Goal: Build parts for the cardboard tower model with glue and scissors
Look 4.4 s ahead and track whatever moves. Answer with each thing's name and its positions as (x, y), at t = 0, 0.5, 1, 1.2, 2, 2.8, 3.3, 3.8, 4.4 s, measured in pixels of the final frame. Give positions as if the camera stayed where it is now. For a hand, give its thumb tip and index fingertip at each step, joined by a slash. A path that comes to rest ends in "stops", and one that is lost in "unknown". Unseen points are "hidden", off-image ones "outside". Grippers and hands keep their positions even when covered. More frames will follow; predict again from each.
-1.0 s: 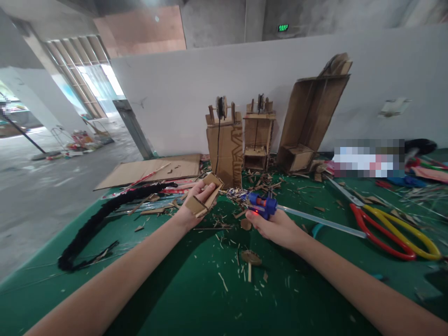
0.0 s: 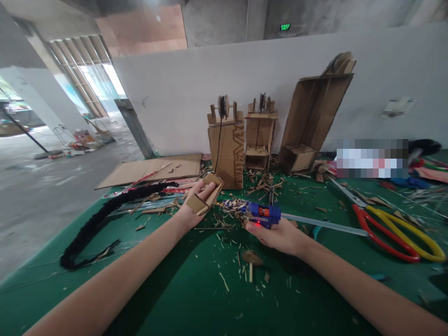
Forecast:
small folded cardboard piece: (204, 193) (206, 193) (208, 195) (208, 194) (210, 196) stops
left hand: (219, 184)/(219, 180) (218, 185)/(218, 181) (221, 187)/(222, 181) (219, 186)/(220, 181) (222, 186)/(222, 181) (224, 189)/(224, 185) stops

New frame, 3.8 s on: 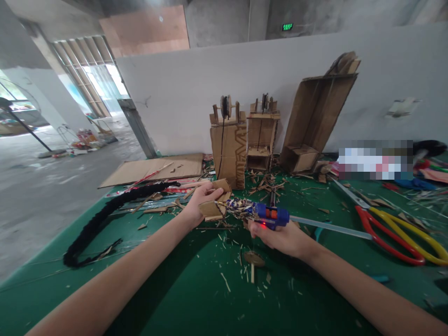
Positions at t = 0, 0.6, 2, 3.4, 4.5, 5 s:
small folded cardboard piece: (216, 200) (214, 198) (215, 185) (229, 189) (284, 169) (250, 194)
blue hot glue gun: (270, 215) (268, 216) (273, 191) (288, 195) stops
left hand: (227, 189)/(226, 188) (226, 188)/(226, 185) (213, 178)/(209, 177) (220, 181)/(213, 184) (222, 187)/(212, 177) (206, 171)/(208, 169)
right hand: (247, 225)/(252, 234) (246, 225)/(256, 236) (278, 199)/(279, 190) (246, 217)/(265, 231) (273, 176)/(274, 188) (249, 201)/(254, 210)

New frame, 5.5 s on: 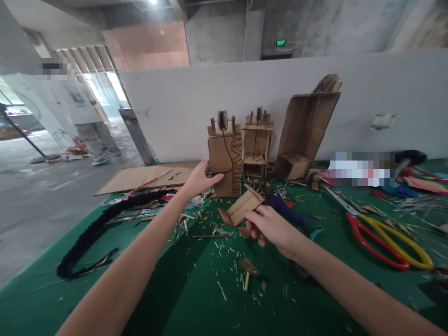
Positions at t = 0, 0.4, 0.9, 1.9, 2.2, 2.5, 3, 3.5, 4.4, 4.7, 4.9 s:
small folded cardboard piece: (242, 207) (246, 205) (251, 203) (253, 200) (252, 201) (252, 201) (245, 201) (244, 197) (248, 206) (240, 201) (238, 200)
printed cardboard tower with pulley and string: (225, 161) (234, 162) (228, 150) (243, 144) (240, 144) (239, 146) (228, 152) (223, 160) (234, 162) (227, 147) (224, 143)
right hand: (242, 214)/(249, 222) (247, 212)/(251, 220) (250, 209)/(254, 217) (251, 205)/(253, 213) (251, 204)/(253, 213) (251, 204)/(253, 214) (251, 196)/(253, 210) (241, 214)/(246, 213) (242, 217)/(249, 226) (255, 205)/(265, 210) (254, 202)/(265, 189)

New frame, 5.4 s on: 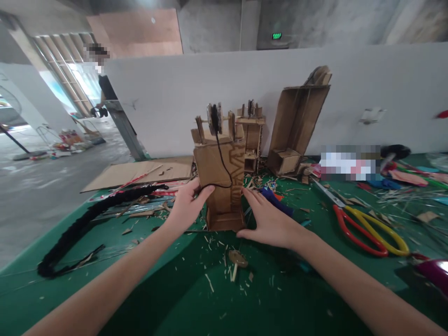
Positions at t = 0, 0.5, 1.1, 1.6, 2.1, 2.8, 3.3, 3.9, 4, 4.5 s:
small folded cardboard piece: (225, 221) (225, 219) (224, 217) (225, 217) (225, 218) (225, 218) (229, 208) (230, 194) stops
printed cardboard tower with pulley and string: (220, 173) (218, 170) (218, 170) (218, 170) (218, 170) (218, 170) (222, 159) (205, 161) stops
left hand: (213, 184)/(216, 179) (212, 212)/(214, 179) (196, 189)/(198, 194) (208, 213)/(203, 211) (176, 168)/(178, 176) (201, 190)/(206, 168) (218, 174)/(219, 174) (206, 163)/(209, 165) stops
right hand: (237, 232)/(239, 186) (236, 226)/(240, 181) (239, 223)/(239, 184) (239, 224)/(238, 185) (239, 224)/(239, 186) (237, 224)/(236, 188) (231, 223)/(235, 222) (232, 211)/(229, 213) stops

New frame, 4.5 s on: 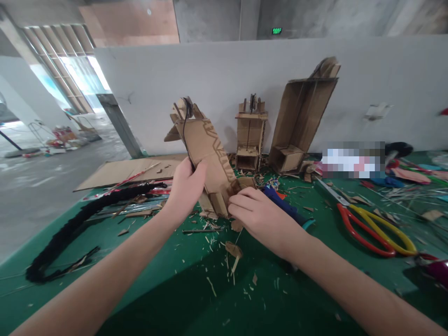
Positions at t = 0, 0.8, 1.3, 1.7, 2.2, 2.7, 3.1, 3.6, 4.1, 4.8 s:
small folded cardboard piece: (231, 194) (230, 191) (229, 192) (231, 189) (231, 190) (230, 191) (228, 189) (220, 189) (218, 190) (217, 190)
printed cardboard tower with pulley and string: (206, 158) (198, 158) (197, 158) (203, 155) (206, 154) (206, 153) (205, 153) (210, 166) stops
left hand: (206, 163)/(209, 164) (200, 162)/(203, 162) (200, 161)/(204, 161) (202, 159)/(201, 172) (222, 188)/(213, 158) (222, 189)/(213, 159) (218, 187)/(211, 158) (209, 169)/(211, 162) (207, 172)/(209, 168) (206, 173)/(209, 165)
right hand: (235, 214)/(230, 216) (246, 193)/(244, 170) (245, 193)/(242, 170) (245, 192)/(244, 169) (243, 194)/(246, 173) (242, 197)/(245, 175) (240, 195)/(243, 174) (243, 193)/(233, 169) (239, 196)/(227, 173) (240, 199)/(227, 176)

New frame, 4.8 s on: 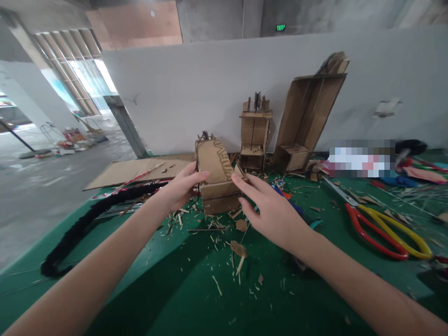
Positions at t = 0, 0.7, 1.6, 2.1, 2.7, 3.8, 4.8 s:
small folded cardboard piece: (222, 189) (221, 189) (218, 205) (216, 211) (223, 206) stops
blue hot glue gun: (279, 191) (276, 195) (277, 191) (242, 210) (238, 211) (249, 208) (245, 215)
printed cardboard tower with pulley and string: (214, 167) (201, 146) (220, 156) (220, 159) (209, 157) stops
left hand: (211, 173)/(214, 164) (202, 160)/(203, 158) (213, 174)/(214, 173) (216, 173)/(216, 173) (211, 171)/(211, 166) (213, 173)/(213, 171) (212, 172)/(212, 170)
right hand: (245, 198)/(232, 175) (279, 202)/(282, 194) (263, 204)/(269, 216) (233, 222)/(241, 232) (232, 221)/(236, 234) (243, 215)/(245, 223) (241, 222)/(244, 226)

